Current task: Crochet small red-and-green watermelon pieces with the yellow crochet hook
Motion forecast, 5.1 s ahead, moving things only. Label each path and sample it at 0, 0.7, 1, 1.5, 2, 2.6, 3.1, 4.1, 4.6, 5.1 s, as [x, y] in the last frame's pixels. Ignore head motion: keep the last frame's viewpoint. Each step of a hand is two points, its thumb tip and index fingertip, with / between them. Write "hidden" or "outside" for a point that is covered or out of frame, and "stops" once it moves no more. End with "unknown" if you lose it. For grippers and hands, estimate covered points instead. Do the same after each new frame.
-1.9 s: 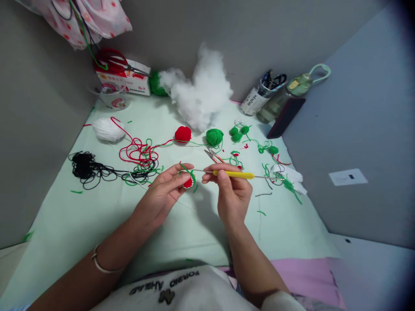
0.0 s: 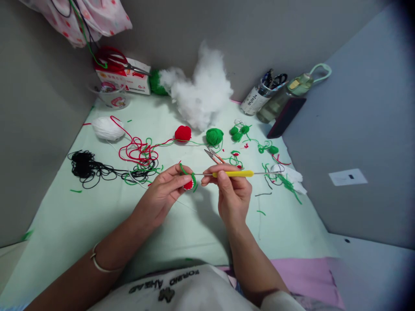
yellow crochet hook: [233, 174] [220, 194] [234, 176] [229, 174] [221, 188] [224, 179] [221, 179] [229, 177] [209, 202] [209, 207]
crocheted red-and-green watermelon piece: [190, 183] [193, 186] [187, 179] [192, 183] [191, 187] [189, 189] [190, 192] [189, 175] [188, 172] [190, 176]
left hand: [191, 177]/[189, 174] [198, 179]/[191, 155] [192, 173]/[194, 159] [195, 175]/[194, 157] [197, 176]/[194, 157] [196, 177]/[197, 161] [198, 178]/[196, 158] [190, 171]/[188, 157] [189, 172]/[186, 157] [187, 169]/[187, 156]
right hand: [220, 172]/[211, 172] [203, 183]/[192, 177] [216, 176]/[207, 173] [212, 175]/[204, 171] [203, 180]/[195, 174] [201, 178]/[192, 174] [204, 174]/[198, 174] [212, 176]/[203, 177] [197, 187]/[184, 179] [200, 188]/[187, 181]

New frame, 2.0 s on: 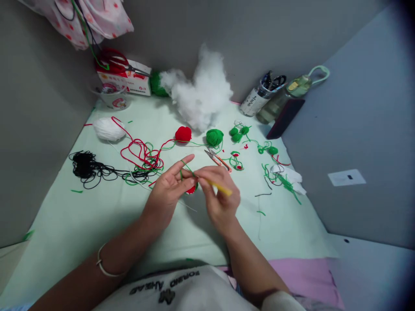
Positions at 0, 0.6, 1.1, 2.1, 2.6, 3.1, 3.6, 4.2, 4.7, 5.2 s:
yellow crochet hook: [221, 188] [224, 179] [221, 179] [229, 178] [209, 202] [210, 207] [227, 181] [232, 180] [231, 177] [222, 178]
crocheted red-and-green watermelon piece: [192, 187] [189, 189] [190, 192] [189, 176] [188, 172] [190, 176] [197, 180] [200, 188] [201, 188] [198, 185]
left hand: [198, 176]/[195, 157] [197, 177]/[198, 161] [199, 178]/[196, 159] [190, 171]/[189, 157] [190, 172]/[186, 158] [187, 169]/[188, 157] [194, 176]/[195, 161] [198, 190]/[202, 168] [198, 191]/[199, 164] [199, 186]/[190, 156]
right hand: [204, 180]/[195, 174] [201, 178]/[193, 175] [205, 174]/[198, 174] [212, 176]/[204, 178] [198, 187]/[185, 180] [200, 188]/[188, 181] [208, 179]/[204, 177] [213, 184]/[208, 183] [214, 182]/[206, 182] [206, 182]/[202, 180]

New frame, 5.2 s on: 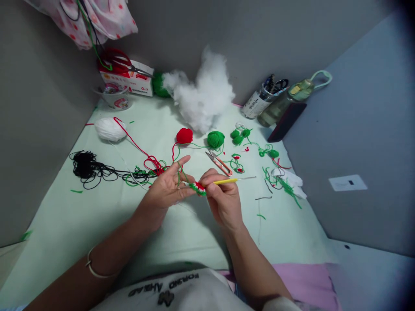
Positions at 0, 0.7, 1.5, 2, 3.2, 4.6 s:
yellow crochet hook: [224, 181] [227, 189] [230, 174] [235, 171] [236, 187] [236, 183]
crocheted red-and-green watermelon piece: [200, 188] [198, 182] [208, 185] [218, 179] [206, 177] [204, 192]
left hand: [200, 189]/[191, 158] [204, 185]/[192, 159] [193, 182]/[192, 157] [156, 154]/[154, 148] [212, 182]/[199, 154] [208, 187]/[204, 188]
right hand: [207, 185]/[203, 184] [206, 183]/[203, 179] [218, 175]/[212, 180] [229, 168]/[220, 173] [216, 178]/[211, 176] [217, 176]/[211, 177]

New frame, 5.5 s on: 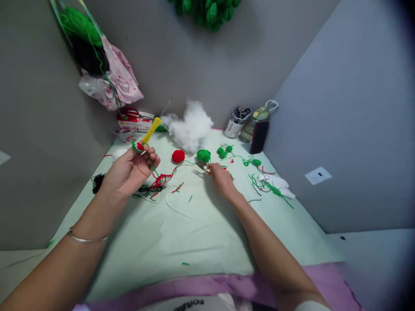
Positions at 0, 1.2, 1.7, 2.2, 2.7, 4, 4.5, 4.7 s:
yellow crochet hook: [152, 130] [216, 184] [206, 192] [208, 185] [206, 188] [211, 190] [213, 193] [208, 200]
crocheted red-and-green watermelon piece: [139, 147] [196, 187] [189, 189] [196, 186] [192, 188] [195, 190] [195, 190] [192, 194]
small orange thread snips: [206, 168] hidden hidden [193, 179] stops
left hand: [143, 146]/[142, 148] [200, 184]/[198, 184] [190, 181]/[190, 188] [178, 180]/[175, 178] [192, 193]/[192, 189] [189, 192]/[194, 190] [192, 188]/[190, 188] [193, 187]/[192, 190]
right hand: [211, 170]/[205, 170] [203, 181]/[195, 178] [193, 190]/[192, 184] [198, 188]/[196, 181] [193, 189]/[195, 185] [196, 190]/[197, 187] [197, 192]/[199, 188] [198, 195]/[196, 193]

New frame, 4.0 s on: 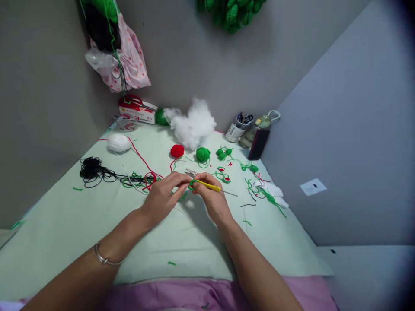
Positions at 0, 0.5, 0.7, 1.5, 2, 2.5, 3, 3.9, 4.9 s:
yellow crochet hook: [209, 186] [211, 188] [206, 195] [210, 189] [214, 189] [210, 188] [214, 184] [214, 186] [209, 189]
crocheted red-and-green watermelon piece: [193, 184] [193, 184] [190, 188] [192, 184] [194, 189] [193, 188] [195, 192] [195, 197] [191, 186]
left hand: [186, 186]/[192, 185] [191, 181]/[188, 181] [191, 180]/[190, 184] [194, 185]/[190, 184] [194, 189]/[190, 190] [194, 186]/[191, 182] [196, 193]/[187, 192] [195, 195]/[193, 197] [191, 187]/[190, 187]

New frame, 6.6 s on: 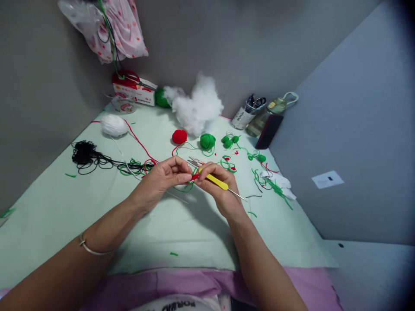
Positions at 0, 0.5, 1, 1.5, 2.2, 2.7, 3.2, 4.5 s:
yellow crochet hook: [217, 181] [215, 180] [217, 180] [214, 183] [217, 179] [220, 177] [218, 175] [242, 198]
crocheted red-and-green watermelon piece: [195, 176] [193, 179] [196, 177] [193, 179] [195, 178] [197, 179] [196, 177] [210, 204]
left hand: [195, 176]/[187, 173] [192, 176]/[183, 173] [187, 167]/[188, 170] [195, 180]/[190, 179] [193, 176]/[187, 176] [185, 181]/[182, 187] [188, 166]/[176, 178] unknown
right hand: [195, 181]/[202, 183] [194, 183]/[203, 181] [196, 182]/[206, 180] [193, 184]/[200, 182] [197, 180]/[206, 180] [199, 181]/[210, 181] [200, 179]/[210, 178] [214, 207]/[228, 205]

